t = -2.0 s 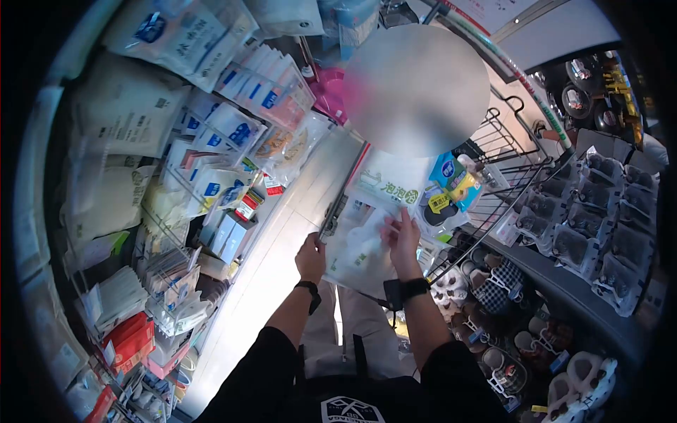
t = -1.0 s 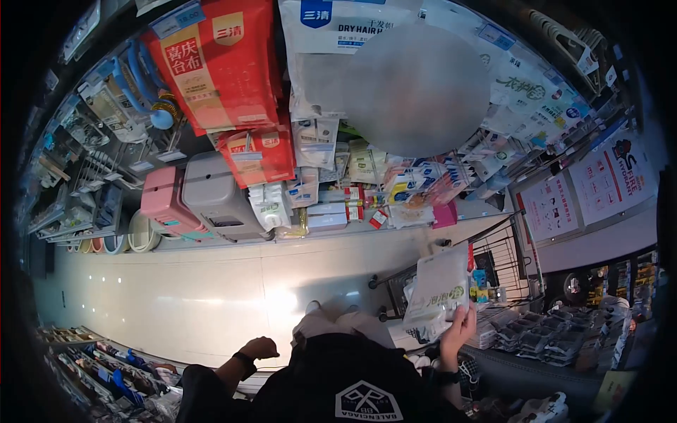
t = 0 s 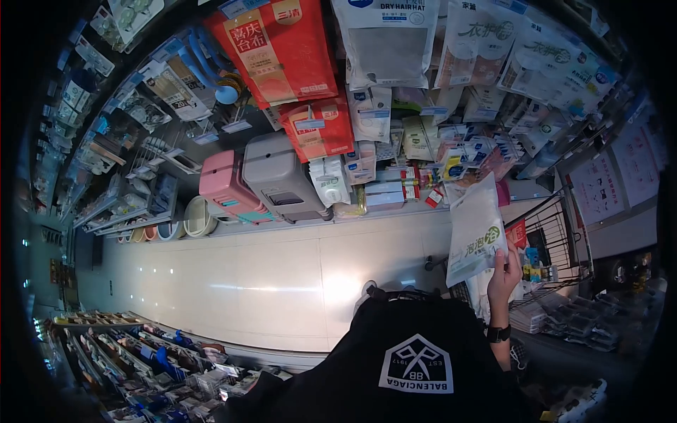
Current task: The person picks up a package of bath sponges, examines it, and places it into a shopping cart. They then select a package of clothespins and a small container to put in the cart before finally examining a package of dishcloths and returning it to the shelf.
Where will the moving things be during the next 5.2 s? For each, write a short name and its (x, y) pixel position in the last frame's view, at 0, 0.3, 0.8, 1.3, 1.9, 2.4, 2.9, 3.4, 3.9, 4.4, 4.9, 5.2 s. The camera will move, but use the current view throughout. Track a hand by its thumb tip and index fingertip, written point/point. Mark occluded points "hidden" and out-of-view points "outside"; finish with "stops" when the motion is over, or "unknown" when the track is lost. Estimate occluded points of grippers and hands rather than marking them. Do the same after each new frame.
white bath sponge pouch with green print: (474, 231) (477, 233) (480, 243) (487, 217) (441, 233) (454, 241) (460, 214) (421, 209) (424, 212) (437, 229) (454, 238) (452, 211)
left hand: (314, 354)/(311, 352) (304, 337)/(303, 335) (314, 335)/(314, 333) (333, 300)/(324, 294) (441, 259)/(434, 229) (456, 281)/(454, 259) (467, 287)/(458, 234) (443, 267)/(440, 238) (455, 279)/(453, 256) (454, 273)/(454, 254) (465, 262)/(458, 243) (471, 266)/(447, 223)
right hand: (502, 251)/(503, 242) (499, 255)/(499, 252) (505, 264)/(505, 263) (518, 274)/(521, 258) (498, 280)/(492, 260) (490, 280)/(490, 264) (483, 280)/(494, 254) (464, 300)/(473, 272) (464, 290)/(496, 264) (502, 280)/(503, 258) (501, 278)/(501, 256) (491, 269)/(499, 244)

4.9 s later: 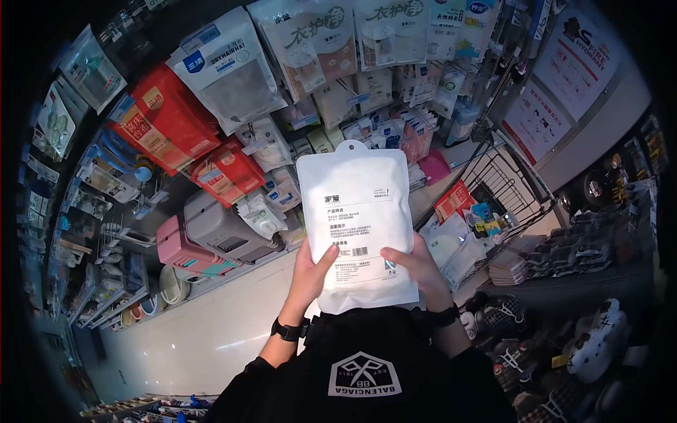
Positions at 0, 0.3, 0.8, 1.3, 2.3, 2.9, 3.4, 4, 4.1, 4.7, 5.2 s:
white bath sponge pouch with green print: (358, 227) (346, 202) (305, 228) (302, 212) (352, 131) (391, 124) (380, 122) (369, 122) (368, 122) (351, 111) (345, 107)
left hand: (336, 247)/(331, 232) (347, 248)/(313, 217) (314, 262)/(316, 242) (285, 225)/(303, 211) (336, 145)/(340, 135) (357, 124)/(355, 126) (355, 113)/(350, 100) (359, 117)/(350, 101) (359, 118)/(349, 101) (355, 121)/(347, 98) (343, 155)/(344, 144)
right hand: (384, 249)/(382, 228) (369, 244)/(372, 217) (352, 285)/(332, 244) (351, 222)/(351, 185) (348, 142)/(376, 109) (404, 108)/(410, 102) (394, 115)/(400, 111) (380, 111)/(382, 108) (379, 112)/(382, 108) (356, 93)/(361, 90) (410, 171)/(413, 169)

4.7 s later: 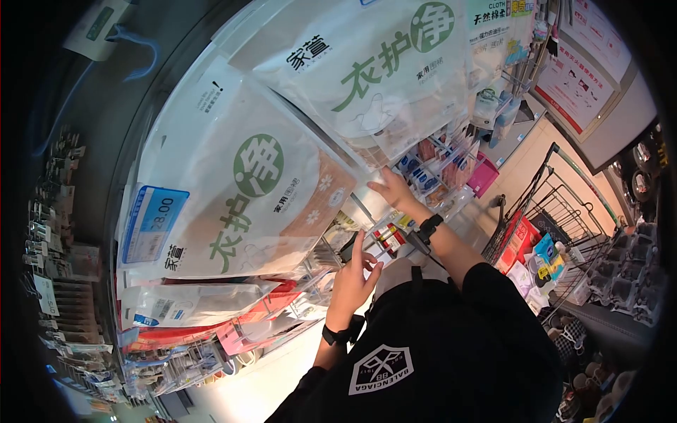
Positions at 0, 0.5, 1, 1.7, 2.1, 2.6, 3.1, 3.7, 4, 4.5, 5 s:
white bath sponge pouch with green print: (370, 196) (360, 189) (350, 184) stops
white bath sponge pouch with green print: (499, 312) (499, 312) (499, 312) (499, 312) (499, 312) (499, 312) (498, 312) (496, 369) (469, 387) (477, 390) (432, 410)
left hand: (381, 267)/(359, 232) (377, 303)/(376, 279) (354, 342)/(352, 319) (370, 379)/(372, 361) (409, 376)/(407, 357) (439, 390)/(431, 376) (432, 399)/(426, 383) (418, 415)/(434, 400) (426, 420)/(433, 404) outside/(417, 414) outside/(424, 403)
right hand: (369, 183)/(375, 168) (463, 256)/(466, 247) (463, 349)/(467, 345) (470, 392)/(473, 388) (507, 350)/(515, 341) (503, 324)/(510, 306) (507, 316)/(508, 309) (522, 381)/(525, 364) (500, 398)/(500, 375) (472, 413)/(483, 394) outside

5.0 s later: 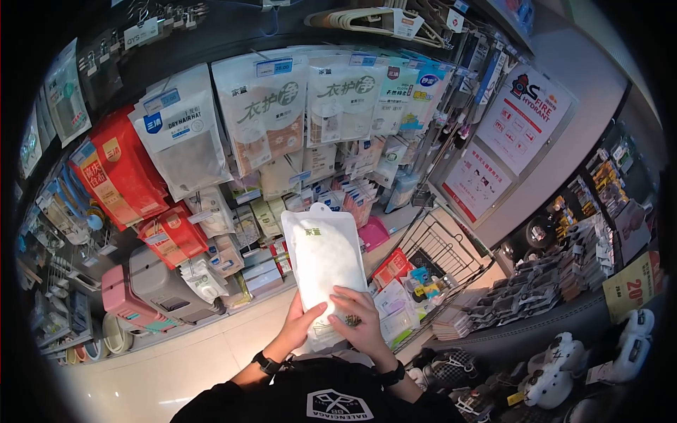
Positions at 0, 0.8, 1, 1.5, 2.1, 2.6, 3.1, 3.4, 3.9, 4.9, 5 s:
white bath sponge pouch with green print: (327, 270) (343, 275) (340, 281) (354, 278) (358, 277) (362, 260) (291, 269) (284, 269) (258, 285) (215, 287) (226, 278)
left hand: (324, 307)/(318, 283) (306, 302)/(312, 293) (295, 294)/(303, 287) (305, 299)/(311, 293) (309, 301)/(317, 297) (345, 323)/(335, 288) (288, 301)/(289, 281) (287, 308)/(286, 289) (276, 326)/(265, 302) (216, 301)/(215, 289) (234, 297)/(231, 284)
right hand: (332, 318)/(333, 297) (354, 314)/(359, 297) (351, 314)/(355, 298) (367, 307)/(371, 291) (378, 302)/(378, 291) (362, 304)/(368, 288) (321, 336)/(325, 301) (313, 333)/(330, 291) (291, 345)/(287, 316) (272, 317)/(252, 300) (270, 308)/(258, 291)

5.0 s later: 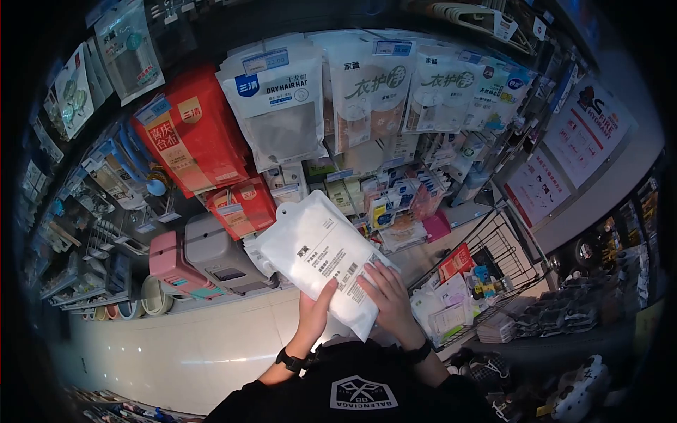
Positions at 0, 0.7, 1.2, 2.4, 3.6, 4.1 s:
white bath sponge pouch with green print: (325, 261) (429, 223) (437, 217) (438, 187) (413, 170) (408, 152)
left hand: (333, 282)/(328, 267) (424, 257)/(411, 237) (451, 222)/(443, 210) (446, 170)/(445, 154) (431, 191)/(434, 186) (412, 209)/(410, 204)
right hand: (369, 295)/(362, 277) (465, 245)/(461, 238) (462, 246)/(463, 239) (448, 207)/(446, 205) (427, 174)/(422, 178) (446, 256)/(443, 255)

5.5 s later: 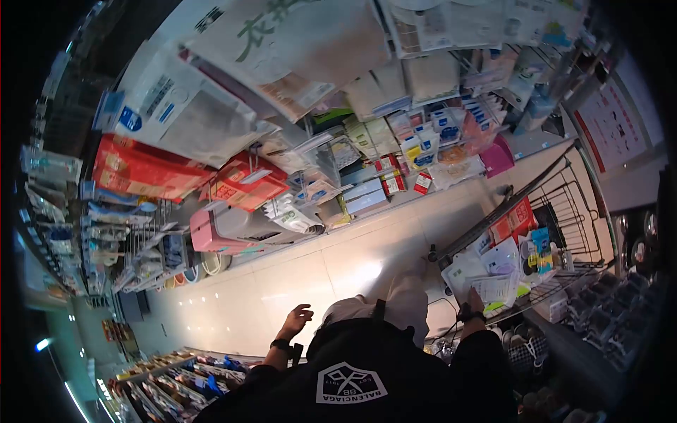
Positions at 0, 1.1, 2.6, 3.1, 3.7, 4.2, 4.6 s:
narrow clear-wrapped white package: (493, 289) (203, 405) outside outside (364, 356) (418, 422) outside
wire shopping cart: (524, 249) (524, 249) (524, 249) (524, 249) (524, 249) (532, 238) (524, 233)
left hand: (311, 313)/(310, 306) (263, 374)/(268, 360) (368, 381)/(383, 374) (413, 369)/(437, 375) (383, 283)/(414, 291) (395, 363)/(416, 342) (429, 416)/(446, 391)
right hand: (473, 287)/(468, 290) (280, 389)/(282, 370) outside (499, 382)/(490, 382) (545, 324)/(538, 325) (608, 251)/(619, 242) (593, 246)/(604, 236)

